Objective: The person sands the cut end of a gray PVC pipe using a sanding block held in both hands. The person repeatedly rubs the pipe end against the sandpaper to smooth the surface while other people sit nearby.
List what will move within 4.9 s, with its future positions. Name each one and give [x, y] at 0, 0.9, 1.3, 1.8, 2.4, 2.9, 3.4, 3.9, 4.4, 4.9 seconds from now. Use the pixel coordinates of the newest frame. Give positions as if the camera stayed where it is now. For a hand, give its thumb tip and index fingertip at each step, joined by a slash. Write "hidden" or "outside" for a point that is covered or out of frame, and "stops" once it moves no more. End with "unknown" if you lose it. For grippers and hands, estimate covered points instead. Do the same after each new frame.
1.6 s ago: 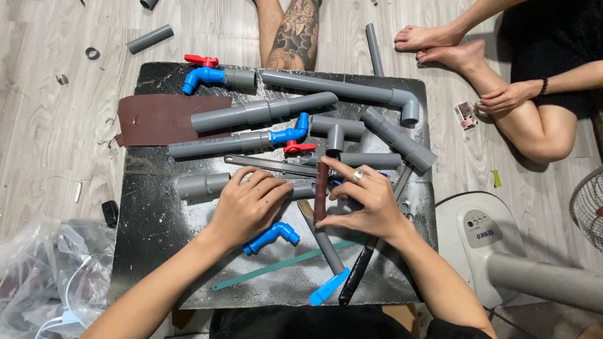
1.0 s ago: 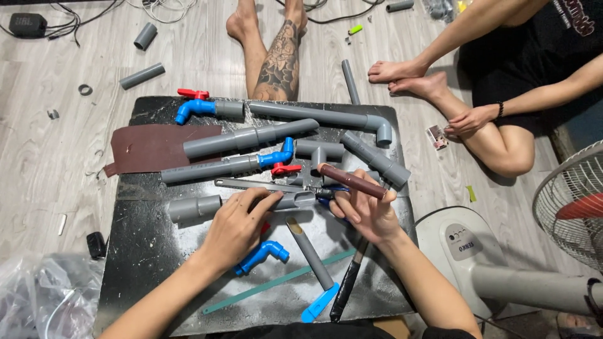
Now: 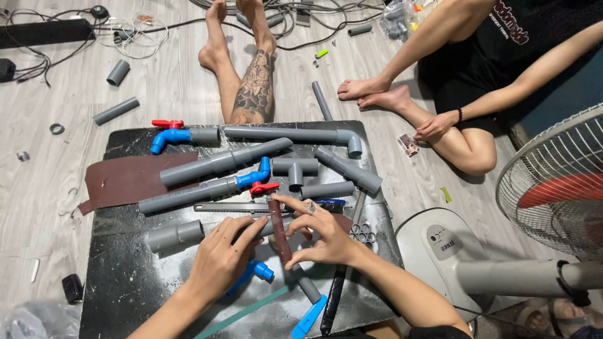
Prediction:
dark red sandpaper-wrapped sanding stick: [280, 233] [286, 239] [287, 236] [299, 221] [284, 241] [285, 242] [285, 243] [284, 248] [281, 252] [298, 216]
left hand: [254, 238]/[262, 217] [261, 244]/[265, 224] [261, 247]/[266, 227] [263, 246]/[268, 225] [260, 245]/[263, 223] [257, 243]/[264, 221] [259, 242]/[265, 218] [256, 242]/[262, 220] [259, 245]/[264, 223] [246, 233]/[247, 214]
right hand: [286, 268]/[289, 236] [289, 273]/[294, 238] [288, 267]/[292, 234] [298, 256]/[310, 219] [286, 280]/[292, 237] [287, 279]/[291, 236] [287, 282]/[291, 240] [287, 285]/[289, 236] [286, 291]/[287, 232] [293, 248]/[315, 198]

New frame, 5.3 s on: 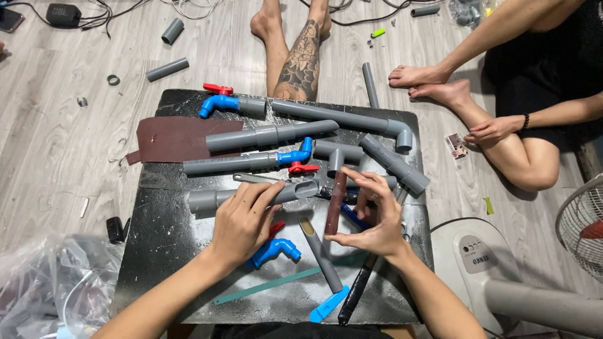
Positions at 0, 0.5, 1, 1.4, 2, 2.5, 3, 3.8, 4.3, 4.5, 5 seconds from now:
dark red sandpaper-wrapped sanding stick: [335, 202] [334, 202] [331, 210] [328, 214] [326, 216] [329, 220] [329, 219] [325, 219] [359, 198] [377, 222] [351, 222]
gray PVC pipe with coupling and notched end: [254, 196] [254, 197] [258, 204] [257, 204] [258, 204] [259, 206] [262, 206] [259, 206] stops
left hand: [278, 201]/[282, 183] [281, 205]/[287, 185] [290, 217]/[294, 193] [290, 217]/[295, 196] [292, 218]/[297, 196] [292, 217]/[296, 195] [292, 217]/[298, 193] [294, 220]/[302, 199] [296, 219]/[298, 197] [295, 219]/[297, 198] [290, 215]/[295, 190]
right hand: [326, 233]/[359, 183] [325, 230]/[354, 180] [323, 245]/[345, 185] [322, 251]/[341, 188] [322, 253]/[339, 190] [322, 256]/[340, 192] [322, 256]/[343, 192] [319, 256]/[338, 193] [357, 231]/[375, 163] [384, 264]/[389, 216] outside

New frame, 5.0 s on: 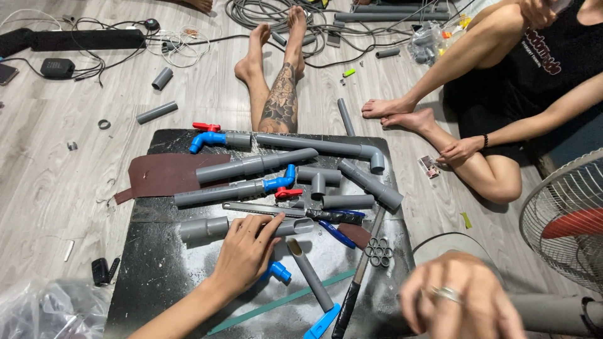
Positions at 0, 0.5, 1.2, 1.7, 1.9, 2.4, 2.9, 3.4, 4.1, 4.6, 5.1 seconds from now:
dark red sandpaper-wrapped sanding stick: [332, 237] [313, 240] [309, 238] [308, 241] [312, 236] [312, 235] [313, 237] [351, 203] [477, 238] [464, 250] [553, 321]
left hand: [279, 238]/[282, 213] [284, 242]/[283, 215] [280, 242]/[282, 223] [281, 242]/[284, 223] [279, 241]/[280, 223] [282, 245]/[286, 228] [283, 246]/[286, 228] [278, 234]/[277, 213] stops
right hand: outside [317, 278]/[324, 241] [307, 269]/[317, 233] [306, 273]/[310, 231] [309, 268]/[315, 226] [309, 267]/[313, 214] [310, 270]/[311, 211] [345, 232]/[347, 167] [535, 259]/[465, 236] [517, 276]/[435, 238] outside/[533, 306]

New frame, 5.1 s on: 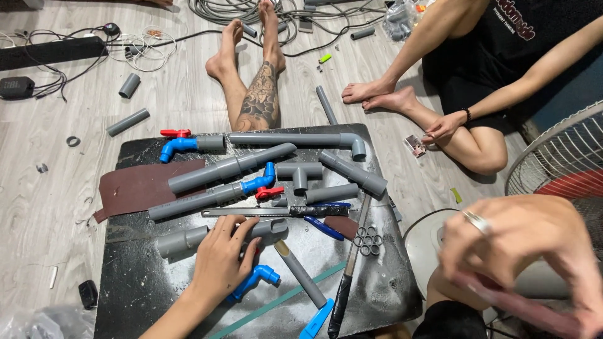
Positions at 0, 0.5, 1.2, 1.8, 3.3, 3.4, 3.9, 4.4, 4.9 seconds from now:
dark red sandpaper-wrapped sanding stick: [523, 306] outside [346, 181] [267, 120] [282, 241] [281, 241] [274, 197] [405, 253] [295, 225]
right hand: outside/[504, 290] [571, 338]/[481, 276] [555, 337]/[491, 329] [262, 154]/[250, 62] [283, 268]/[272, 224] [283, 268]/[272, 225] [275, 235]/[265, 180] [454, 283]/[351, 236] [304, 258]/[288, 215]

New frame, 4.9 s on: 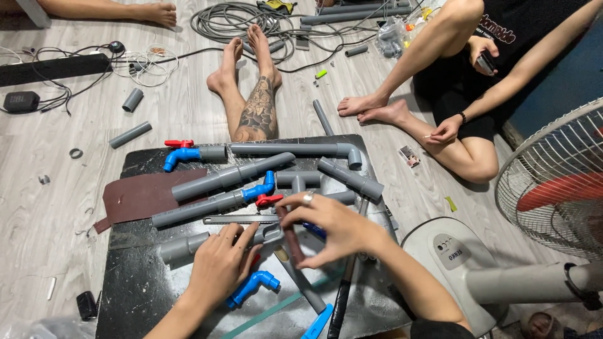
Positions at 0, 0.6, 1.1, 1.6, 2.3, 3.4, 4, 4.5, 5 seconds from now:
dark red sandpaper-wrapped sanding stick: [290, 234] [279, 175] [279, 242] [275, 243] [302, 178] [276, 244] [279, 246] [277, 249] [275, 252]
left hand: [258, 246]/[255, 223] [259, 251]/[254, 229] [258, 247]/[255, 229] [260, 250]/[257, 228] [259, 247]/[256, 226] [262, 252]/[259, 229] [265, 253]/[259, 234] [264, 257]/[258, 239] [261, 252]/[259, 234]
right hand: [298, 267]/[283, 225] [276, 201]/[262, 147] [283, 270]/[274, 230] [277, 271]/[270, 233] [374, 178]/[327, 142] [280, 275]/[272, 238] [280, 272]/[275, 239] [281, 279]/[273, 243] [276, 279]/[271, 245]

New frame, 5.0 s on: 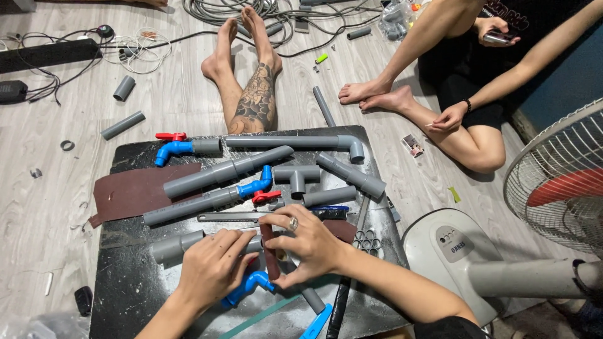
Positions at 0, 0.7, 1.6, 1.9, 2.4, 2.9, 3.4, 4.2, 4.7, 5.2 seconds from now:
dark red sandpaper-wrapped sanding stick: [269, 251] [268, 246] [269, 246] [269, 246] [267, 244] [255, 253] [253, 253] [261, 252] [266, 249] [267, 251]
gray PVC pipe with coupling and notched end: [217, 246] [214, 245] [214, 244] [213, 244] [212, 242] [206, 248] [204, 248] [209, 246] [206, 250] [205, 250]
left hand: [255, 251]/[252, 232] [254, 248]/[249, 228] [255, 249]/[252, 229] [254, 249]/[251, 229] [252, 248]/[249, 227] [244, 252]/[240, 235] [243, 253]/[238, 236] [247, 253]/[244, 232] stops
right hand: [271, 279]/[265, 245] [271, 280]/[263, 242] [268, 278]/[267, 242] [268, 278]/[267, 242] [266, 278]/[263, 241] [256, 285]/[255, 248] [255, 284]/[255, 250] [262, 285]/[259, 248] [267, 280]/[263, 245] [272, 282]/[265, 245]

